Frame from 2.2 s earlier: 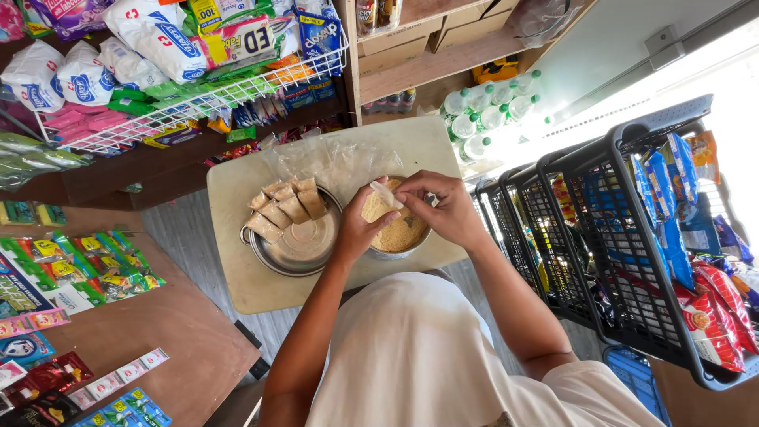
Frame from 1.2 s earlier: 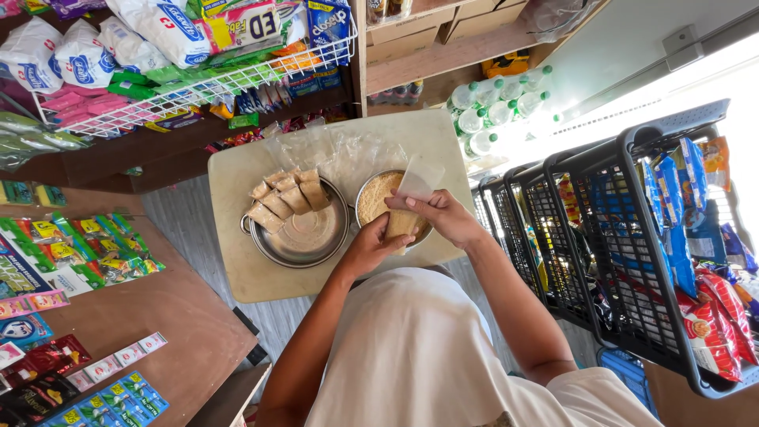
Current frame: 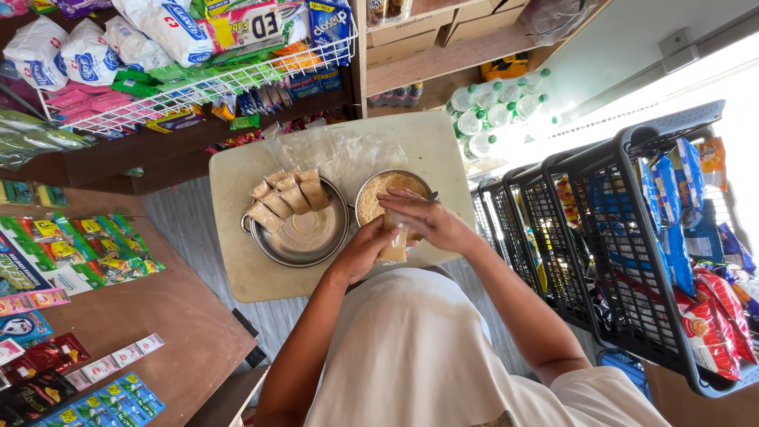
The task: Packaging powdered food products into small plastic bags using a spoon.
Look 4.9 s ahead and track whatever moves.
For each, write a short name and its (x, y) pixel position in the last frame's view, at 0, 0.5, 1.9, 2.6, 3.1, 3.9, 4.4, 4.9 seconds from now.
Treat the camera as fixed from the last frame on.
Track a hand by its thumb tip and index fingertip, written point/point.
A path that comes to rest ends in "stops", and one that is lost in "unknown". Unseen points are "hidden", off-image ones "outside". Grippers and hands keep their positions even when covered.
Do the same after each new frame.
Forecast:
small clear plastic bag of tan powder: (394, 235) (387, 214) (367, 221) (274, 220) (271, 211) (267, 214) (281, 199) (281, 199)
left hand: (396, 230)/(408, 220) (350, 199)/(392, 193) (364, 224)/(363, 218) (280, 224)/(270, 209) (277, 211)/(281, 207) (277, 217)/(260, 199) (308, 221)/(286, 219) (348, 180)/(349, 178)
right hand: (402, 232)/(381, 201) (392, 239)/(383, 213) (382, 218)/(378, 204) (364, 218)/(356, 208) (372, 224)/(364, 218) (384, 230)/(376, 224) (387, 229)/(379, 223) (409, 217)/(402, 213)

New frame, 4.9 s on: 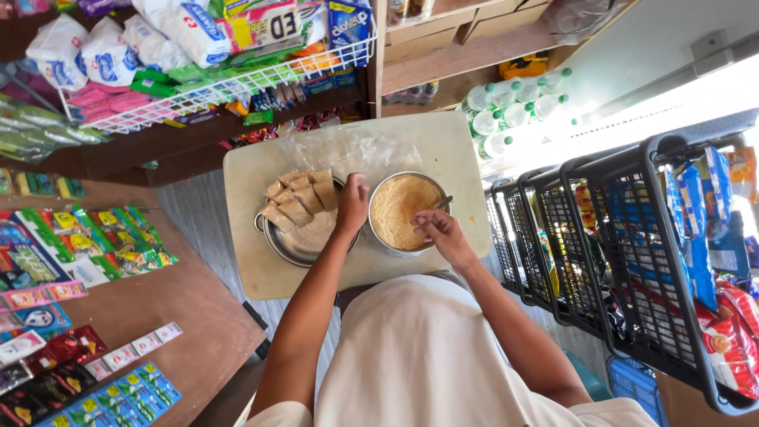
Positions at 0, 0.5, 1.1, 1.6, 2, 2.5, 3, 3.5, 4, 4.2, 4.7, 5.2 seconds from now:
small clear plastic bag: hidden hidden (326, 124) (384, 162) (387, 172) (400, 184) (406, 192) (407, 196) (397, 204) (401, 201) (400, 196) (398, 195)
left hand: (361, 182)/(362, 179) (387, 174)/(388, 170) (334, 145)/(336, 140) (344, 160)/(341, 159) (359, 177)/(349, 165) (391, 196)/(388, 192) (398, 206)/(390, 198) (395, 211)/(394, 207) (404, 226)/(391, 197) (418, 218)/(407, 187) (412, 202)/(404, 192) (408, 202)/(399, 194)
right hand: (423, 221)/(415, 216) (433, 228)/(427, 219) (414, 211)/(407, 207) (406, 177)/(406, 169) (412, 175)/(409, 179) (418, 192)/(426, 185) (411, 203)/(411, 198) (421, 186)/(425, 180) (417, 197)/(416, 194) (414, 199)/(412, 194) stops

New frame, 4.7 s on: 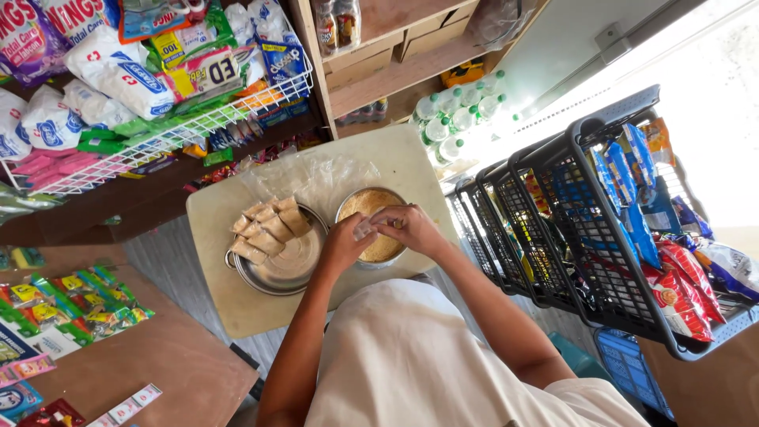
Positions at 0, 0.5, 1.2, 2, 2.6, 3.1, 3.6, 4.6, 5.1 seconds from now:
small clear plastic bag: (364, 228) (362, 228) (362, 231) (347, 221) (348, 229) (351, 227) (355, 225) (357, 225) (351, 228)
metal spoon: hidden hidden hidden (397, 222) (395, 226) (393, 216) (394, 206) (370, 218) (398, 205)
left hand: (377, 232)/(368, 222) (373, 231)/(363, 225) (374, 237)/(363, 222) (356, 224)/(344, 216) (359, 231)/(347, 222) (356, 229)/(345, 225) (356, 225)/(347, 224) (366, 230)/(355, 215) (359, 234)/(348, 220)
right hand: (377, 229)/(373, 223) (373, 230)/(371, 220) (372, 238)/(375, 231) (402, 214)/(408, 209) (399, 215)/(400, 218) (416, 200)/(408, 206) (422, 188)/(413, 194) (391, 216)/(387, 212) (417, 198)/(412, 198)

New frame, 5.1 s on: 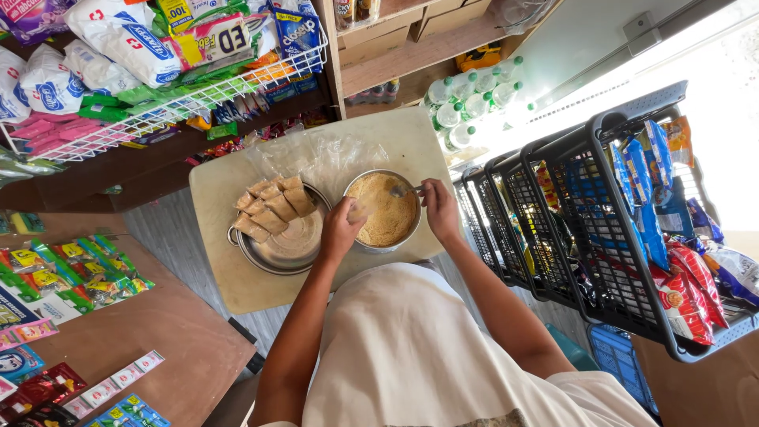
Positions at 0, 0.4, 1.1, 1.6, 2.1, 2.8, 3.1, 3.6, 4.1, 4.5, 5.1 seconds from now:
metal spoon: (408, 190) (401, 216) (408, 194) (380, 204) (394, 198) (399, 215) (397, 209) (402, 194) (371, 209) (404, 186) (403, 211)
right hand: (427, 184)/(422, 183) (404, 203)/(400, 207) (443, 179)/(431, 185) (396, 201)/(390, 199) (427, 191)/(418, 192) (401, 203)/(400, 209) (416, 195)/(409, 200) (436, 177)/(425, 183) (387, 213)/(381, 207) (429, 180)/(423, 179) (408, 205)/(406, 206)

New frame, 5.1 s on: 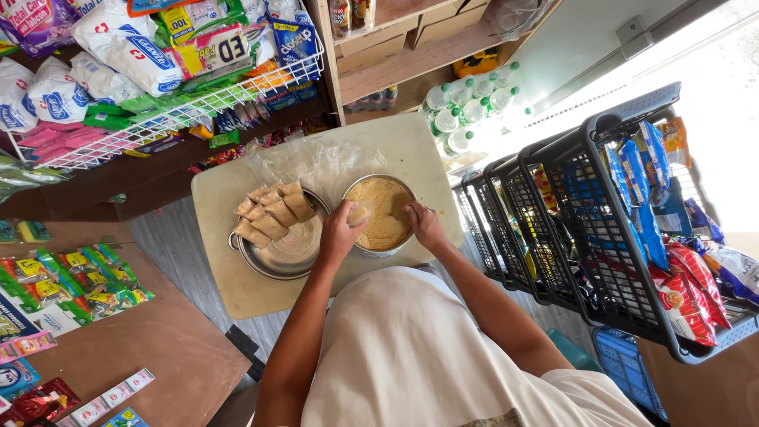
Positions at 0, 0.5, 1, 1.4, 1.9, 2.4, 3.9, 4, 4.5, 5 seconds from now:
metal spoon: (403, 213) (399, 216) (404, 191) (379, 204) (397, 190) (394, 205) (408, 195) (406, 194) (377, 209) (391, 200)
right hand: (408, 207)/(406, 208) (415, 202)/(409, 208) (437, 173)/(425, 179) (394, 199)/(388, 197) (430, 181)/(422, 183) (408, 197)/(403, 198) (441, 180)/(430, 185) (439, 178)/(428, 183) (390, 205)/(386, 201) (422, 193)/(413, 193)

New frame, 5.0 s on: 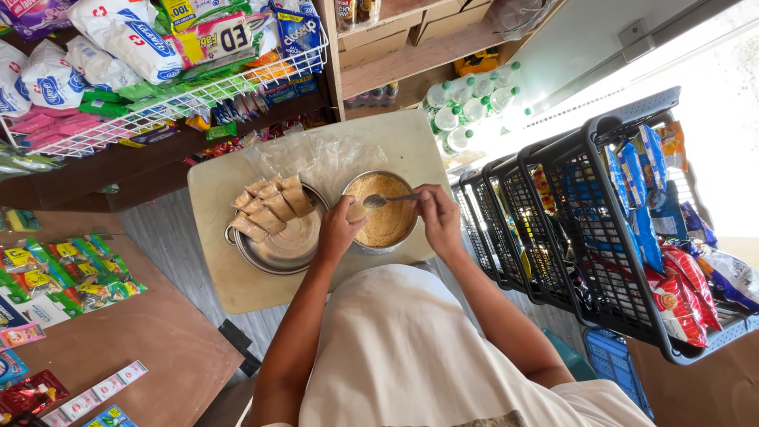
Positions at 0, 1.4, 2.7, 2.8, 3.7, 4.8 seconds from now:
metal spoon: (393, 199) (411, 208) (400, 189) (403, 188) (399, 217) (373, 214)
right hand: (424, 193)/(415, 192) (434, 196)/(425, 201) (437, 181)/(426, 182) (429, 182)/(421, 182) (418, 205)/(409, 210) (383, 216)/(377, 211)

